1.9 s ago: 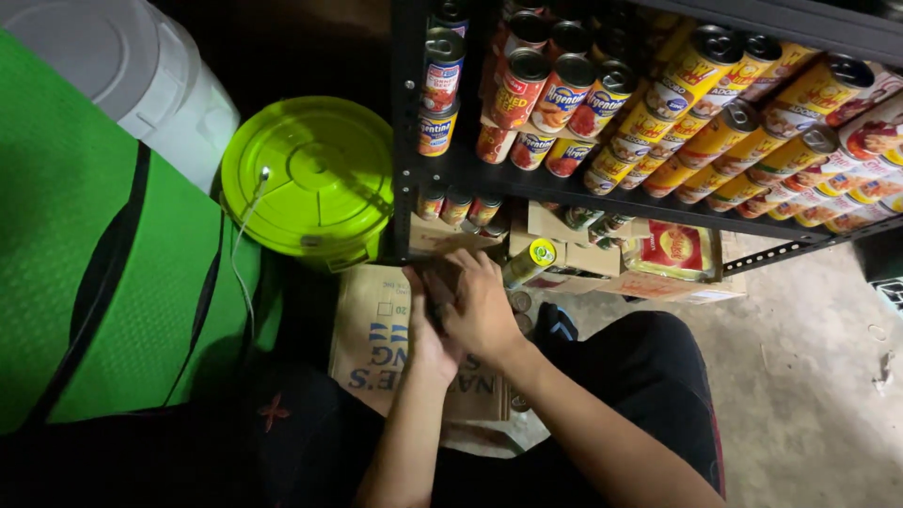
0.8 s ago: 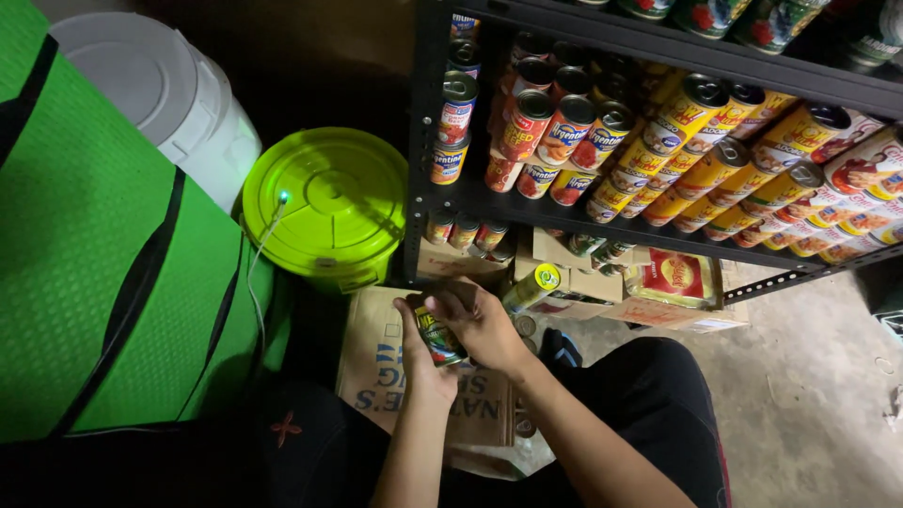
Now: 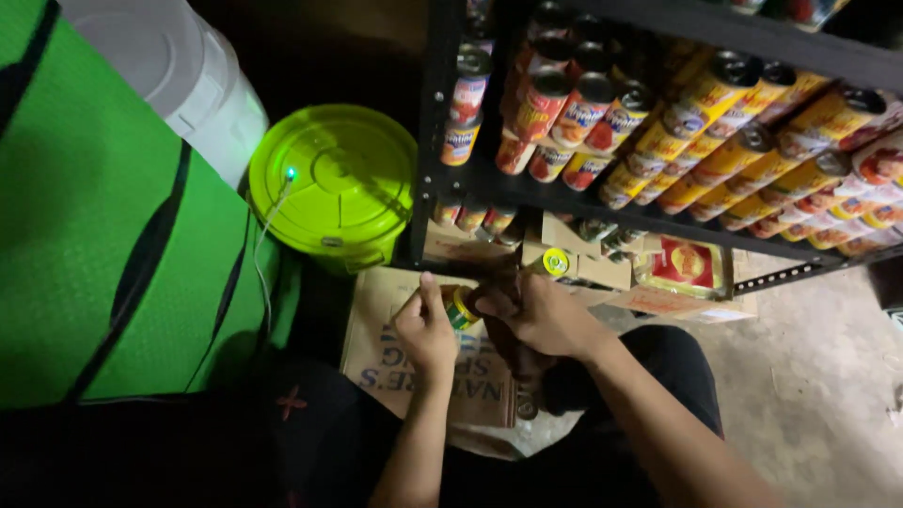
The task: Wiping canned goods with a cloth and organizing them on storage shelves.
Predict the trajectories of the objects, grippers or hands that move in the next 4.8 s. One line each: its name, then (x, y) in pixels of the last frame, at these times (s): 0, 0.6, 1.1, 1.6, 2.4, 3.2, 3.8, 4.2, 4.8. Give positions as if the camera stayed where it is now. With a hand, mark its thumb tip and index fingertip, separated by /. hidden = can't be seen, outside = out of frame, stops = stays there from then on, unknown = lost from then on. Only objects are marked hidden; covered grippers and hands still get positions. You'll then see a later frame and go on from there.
dark brown cloth: (505, 317) (503, 300) (520, 314) (509, 336) (504, 324) (513, 356) (544, 358) (571, 354) (809, 247)
green and yellow Mega sardines can: (457, 308) (475, 323) (484, 328) (461, 301) (455, 299) (462, 284) (486, 298) (521, 330) (787, 191)
left hand: (431, 277)/(442, 293) (449, 282)/(462, 295) (466, 287)/(475, 304) (441, 286)/(472, 288) (444, 290)/(469, 285) (462, 283)/(448, 260) (474, 294)/(468, 274) (512, 331)/(505, 305) (781, 213)/(761, 153)
right hand: (481, 303)/(480, 297) (491, 311)/(485, 296) (509, 311)/(511, 300) (496, 320)/(500, 308) (498, 319)/(499, 309) (496, 331)/(501, 332) (527, 335)/(532, 318) (542, 337)/(553, 317) (762, 230)/(805, 205)

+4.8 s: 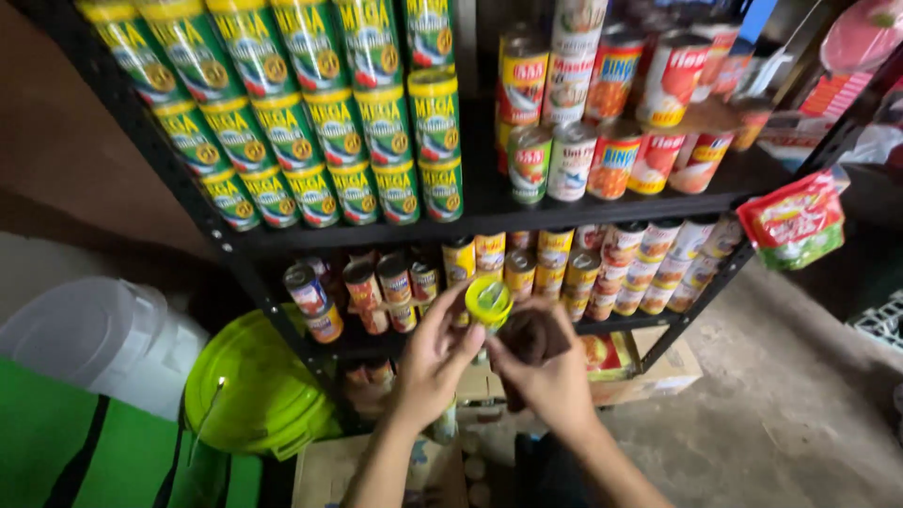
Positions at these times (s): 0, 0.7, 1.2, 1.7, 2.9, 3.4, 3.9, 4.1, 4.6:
dark brown cloth: (526, 343) (514, 100) (510, 109) (506, 125) (493, 410) (476, 448) (488, 451) (490, 447) (493, 441)
green and yellow Mega sardines can: (485, 310) (465, 53) (459, 55) (456, 54) hidden hidden hidden hidden hidden
left hand: (478, 330)/(470, 284) (484, 211)/(464, 154) (479, 228)/(457, 170) (485, 235)/(452, 183) (389, 400)/(375, 375) (447, 417)/(416, 384) (455, 425)/(425, 400) (451, 421)/(429, 404) (439, 422)/(422, 409)
right hand: (486, 341)/(514, 312) (463, 73)/(499, 65) (456, 84)/(497, 85) (455, 103)/(496, 117) (474, 369)/(477, 372) (489, 400)/(474, 407) (483, 411)/(482, 410) stops

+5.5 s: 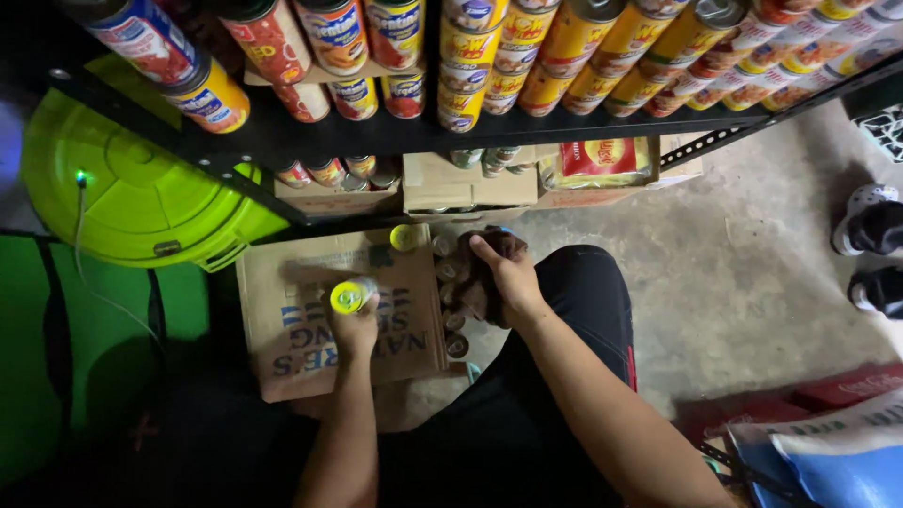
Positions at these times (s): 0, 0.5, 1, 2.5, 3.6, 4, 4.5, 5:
dark brown cloth: (481, 279) (484, 281) (474, 280) (380, 336) (309, 344) (335, 321) (356, 298) (297, 340)
green and yellow Mega sardines can: (406, 238) (406, 238) (394, 243) hidden hidden hidden (388, 276) (361, 264)
left hand: (376, 295)/(359, 286) (389, 298)/(367, 288) (411, 275)/(413, 242) (380, 290)/(402, 267) (351, 272)/(376, 242) (379, 270)/(409, 244) (324, 270)/(381, 242) (317, 271)/(357, 243)
right hand: (475, 238)/(472, 239) (477, 238)/(472, 236) (490, 242)/(488, 237) (375, 352)/(353, 323) (314, 356)/(278, 308) (340, 361)/(297, 318) (341, 311)/(315, 268) (295, 351)/(254, 323)

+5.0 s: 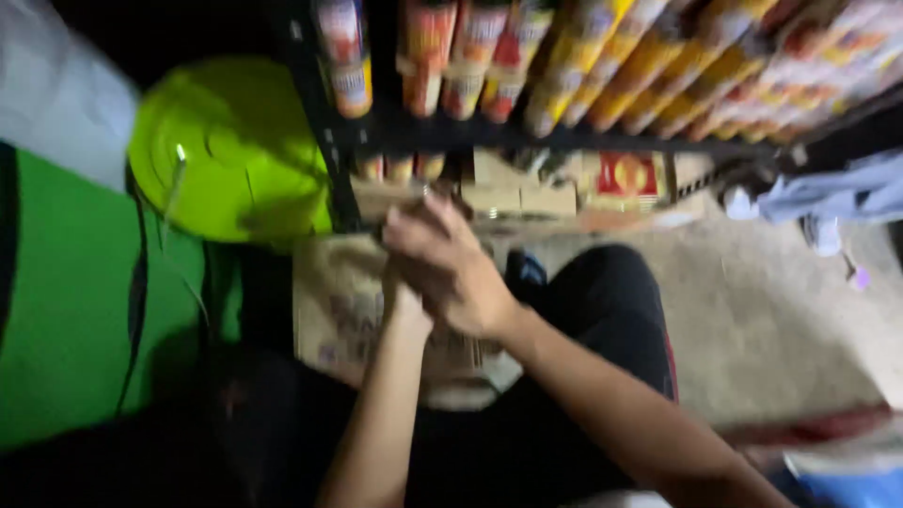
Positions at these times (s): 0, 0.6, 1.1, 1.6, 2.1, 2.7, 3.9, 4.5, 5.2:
dark brown cloth: (420, 261) (430, 201) (414, 250) (431, 212) (473, 249) (456, 264) (481, 247) (465, 239) (474, 252)
green and yellow Mega sardines can: (427, 235) (399, 215) (408, 227) (416, 239) (397, 238) (398, 239) (455, 249) (441, 240) (452, 250)
left hand: (393, 235)/(427, 213) (409, 207)/(405, 181) (377, 209)/(407, 189) (394, 209)/(405, 182) (357, 215)/(392, 203) (384, 215)/(408, 218) (460, 232)/(463, 215) (445, 234)/(442, 217) (455, 250)/(457, 229)
right hand: (413, 275)/(390, 241) (424, 216)/(408, 175) (416, 266)/(378, 216) (418, 223)/(403, 190) (474, 225)/(468, 210) (452, 274)/(431, 249) (466, 258)/(463, 234) (454, 238)/(453, 223) (470, 272)/(456, 238)

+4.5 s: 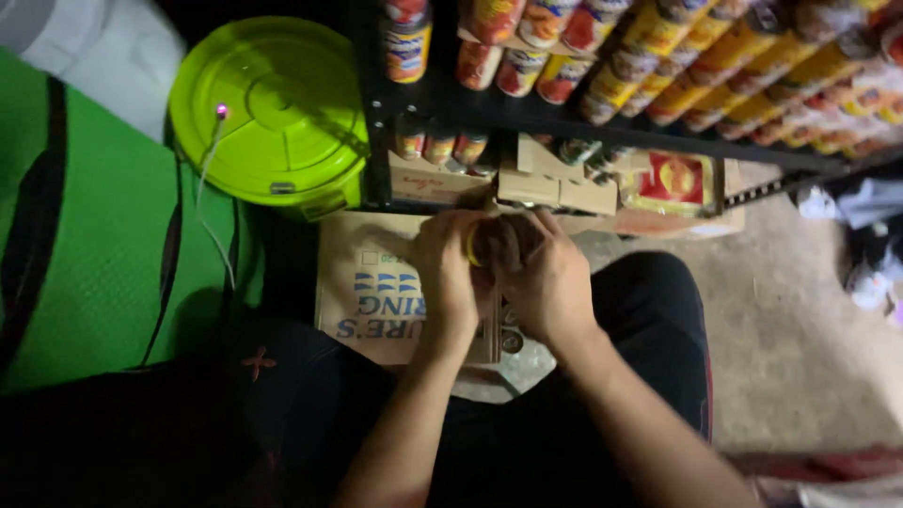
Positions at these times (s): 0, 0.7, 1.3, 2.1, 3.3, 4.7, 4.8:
dark brown cloth: (505, 244) (510, 258) (507, 277) (536, 280) (519, 298) hidden hidden
left hand: (480, 237)/(480, 219) (488, 254)/(494, 233) (487, 255)/(490, 232) (458, 231)/(461, 215) (474, 281)/(451, 244) unknown
right hand: (494, 242)/(495, 226) (504, 278)/(493, 242) (493, 283)/(484, 262) (517, 251)/(516, 251) (491, 268)/(487, 264) unknown

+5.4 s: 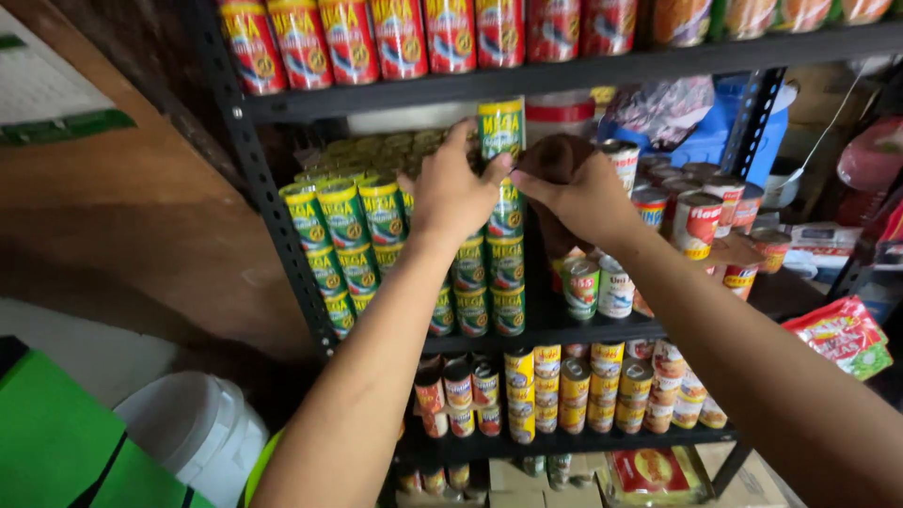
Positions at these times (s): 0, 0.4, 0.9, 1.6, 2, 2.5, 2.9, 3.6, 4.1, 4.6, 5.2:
dark brown cloth: (556, 172) (589, 219) (490, 480) outside outside outside outside outside outside outside outside
green and yellow Mega sardines can: hidden hidden outside outside outside hidden hidden (390, 505) outside outside outside
left hand: (508, 164)/(479, 121) (468, 237)/(472, 171) (409, 493)/(420, 471) outside outside outside/(427, 507) outside/(419, 502) outside/(411, 504) outside/(441, 507) outside outside/(416, 503)
right hand: (518, 180)/(530, 172) (537, 217)/(556, 208) (457, 456)/(472, 464) (525, 504)/outside (502, 504)/(502, 498) outside outside/(371, 505) outside outside outside outside

